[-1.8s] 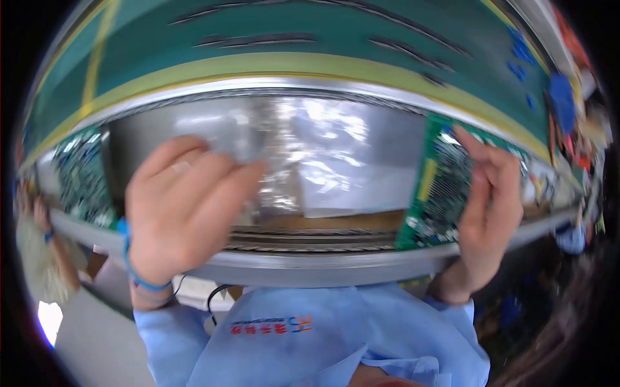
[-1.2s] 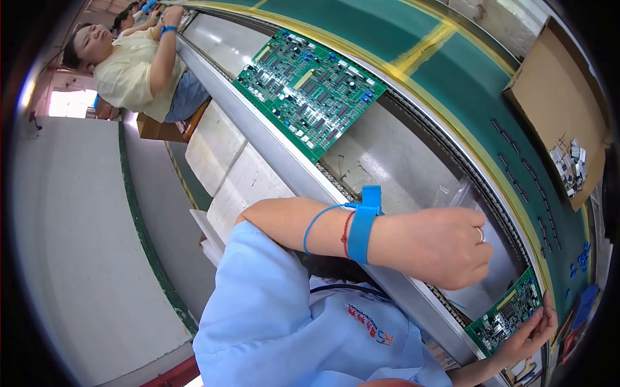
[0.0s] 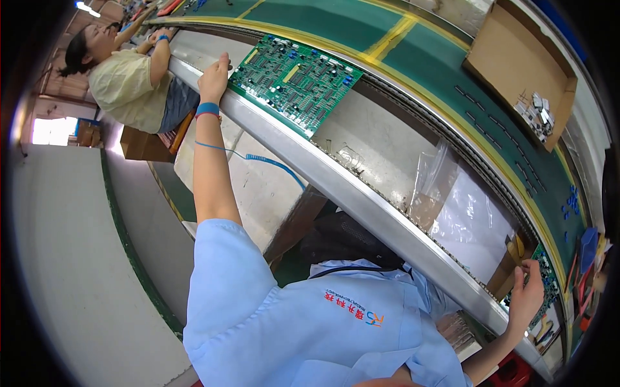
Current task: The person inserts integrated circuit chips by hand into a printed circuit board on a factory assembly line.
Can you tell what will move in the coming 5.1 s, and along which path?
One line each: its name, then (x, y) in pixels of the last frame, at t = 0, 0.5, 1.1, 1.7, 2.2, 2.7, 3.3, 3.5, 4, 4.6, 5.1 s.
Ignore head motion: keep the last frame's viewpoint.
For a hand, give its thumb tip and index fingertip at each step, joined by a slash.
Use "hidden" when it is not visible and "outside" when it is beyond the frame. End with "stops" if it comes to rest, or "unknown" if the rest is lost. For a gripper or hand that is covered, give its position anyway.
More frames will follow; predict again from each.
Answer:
green circuit board: (542, 279) (550, 310) (551, 323) stops
green circuit board: (294, 85) (331, 106) (449, 200) (479, 234) (481, 235) (487, 232) stops
blue trimmer potentiometer: hidden hidden (563, 209) (563, 209) (563, 209) (563, 209) (563, 209) (563, 209) (562, 208) (562, 206) (550, 230)
left hand: (224, 54)/(228, 63) (263, 65)/(262, 78) (403, 162)/(382, 156) (441, 203)/(427, 187) (439, 203)/(429, 185) (441, 156)/(420, 156) (435, 165)/(429, 155) (440, 179)/(430, 163) (441, 199)/(430, 181) (444, 142)/(438, 138) (537, 99)/(537, 89)
right hand: (522, 270)/(526, 265) (537, 293)/(542, 289) (544, 310)/(547, 308) (546, 220)/(549, 214) (531, 204)/(535, 201) (522, 207)/(528, 206) (545, 215)/(547, 212) (543, 211)/(544, 207) (535, 205)/(538, 205) (563, 211)/(565, 203) (561, 233)/(563, 229)

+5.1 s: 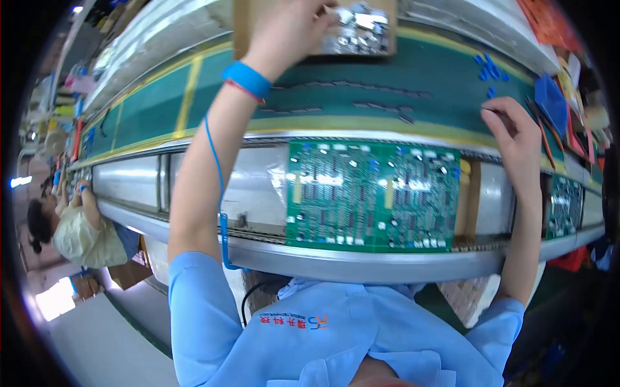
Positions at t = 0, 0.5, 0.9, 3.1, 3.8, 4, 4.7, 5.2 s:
blue trimmer potentiometer: (469, 126) (459, 181) (454, 183) stops
blue trimmer potentiometer: hidden hidden hidden hidden (510, 117) (508, 115) (465, 186) (356, 216)
small silver heat sink: hidden hidden (325, 58) hidden (389, 229) stops
small silver heat sink: hidden hidden hidden hidden hidden (344, 21) (296, 73) (243, 139)
left hand: (328, 14)/(324, 4) (325, 7)/(314, 2) (316, 75)/(319, 52) (370, 233)/(377, 228) (374, 134)/(372, 119) (345, 20)/(351, 12) (291, 85)/(286, 65) (248, 155)/(241, 134)
right hand: (488, 116)/(488, 110) (463, 184)/(461, 173) (458, 184)/(458, 177) unknown

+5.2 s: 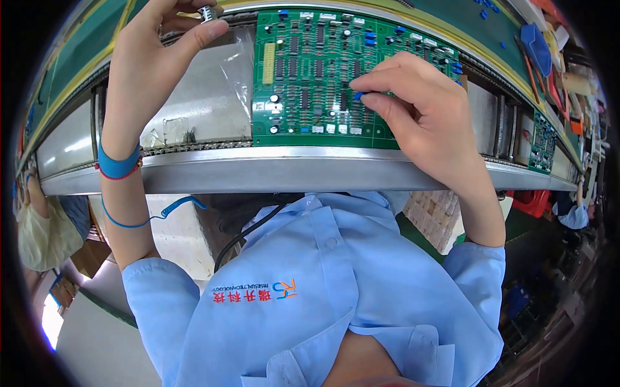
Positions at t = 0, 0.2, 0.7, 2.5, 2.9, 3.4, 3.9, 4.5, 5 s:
blue trimmer potentiometer: (358, 96) (370, 77) (372, 53) hidden (373, 56) stops
small silver heat sink: (207, 14) (199, 22) (204, 25) (272, 109) (269, 118) (345, 153) stops
black IC chip: (407, 3) (407, 3) (407, 3) (407, 3) (407, 3) (407, 3) (407, 3) (448, 63) (468, 108)
left hand: (212, 29)/(205, 8) (204, 40)/(202, 14) (206, 38)/(213, 17) (257, 107)/(259, 100) (256, 118)/(258, 110) (246, 75)/(249, 75) (292, 98)/(312, 78) (245, 82)/(261, 69) (253, 88)/(265, 76)
right hand: (376, 98)/(364, 85) (382, 81)/(370, 60) (385, 56)/(376, 22) (441, 48)/(441, 33) (434, 47)/(435, 26) (430, 12)/(431, 5) (426, 10)/(427, 4) (450, 26)/(455, 23) (468, 115)/(474, 118)

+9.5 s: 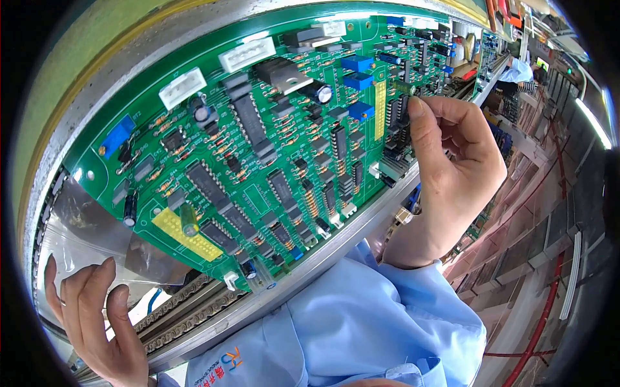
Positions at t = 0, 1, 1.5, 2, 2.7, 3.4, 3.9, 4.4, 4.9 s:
green circuit board: (349, 131) (349, 131) (349, 131) (349, 131) (349, 131) (349, 131) (336, 161) (278, 196) (278, 196)
black IC chip: hidden hidden hidden hidden hidden hidden outside outside (316, 192)
left hand: (109, 290)/(105, 268) (104, 286)/(99, 261) (98, 286)/(95, 263) (101, 281)/(95, 256) (96, 285)/(90, 260) (98, 283)/(93, 260) (118, 291)/(104, 277) (129, 296)/(115, 279) (127, 302)/(115, 284)
right hand: (415, 104)/(423, 106) (413, 106)/(422, 99) (414, 105)/(423, 99) (411, 105)/(419, 101) (405, 112)/(416, 95) (433, 115)/(431, 96) (455, 72)/(464, 29) unknown

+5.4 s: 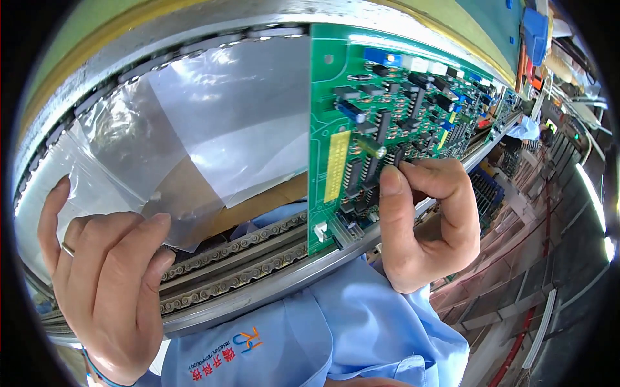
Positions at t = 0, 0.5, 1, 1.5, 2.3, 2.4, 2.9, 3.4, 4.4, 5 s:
left hand: (155, 255)/(145, 226) (157, 259)/(148, 227) (158, 266)/(144, 232) (156, 266)/(145, 233) (151, 261)/(144, 223) (153, 252)/(150, 215) (141, 254)/(141, 220) (138, 252)/(136, 220) (131, 250)/(130, 218) (138, 253)/(135, 221)

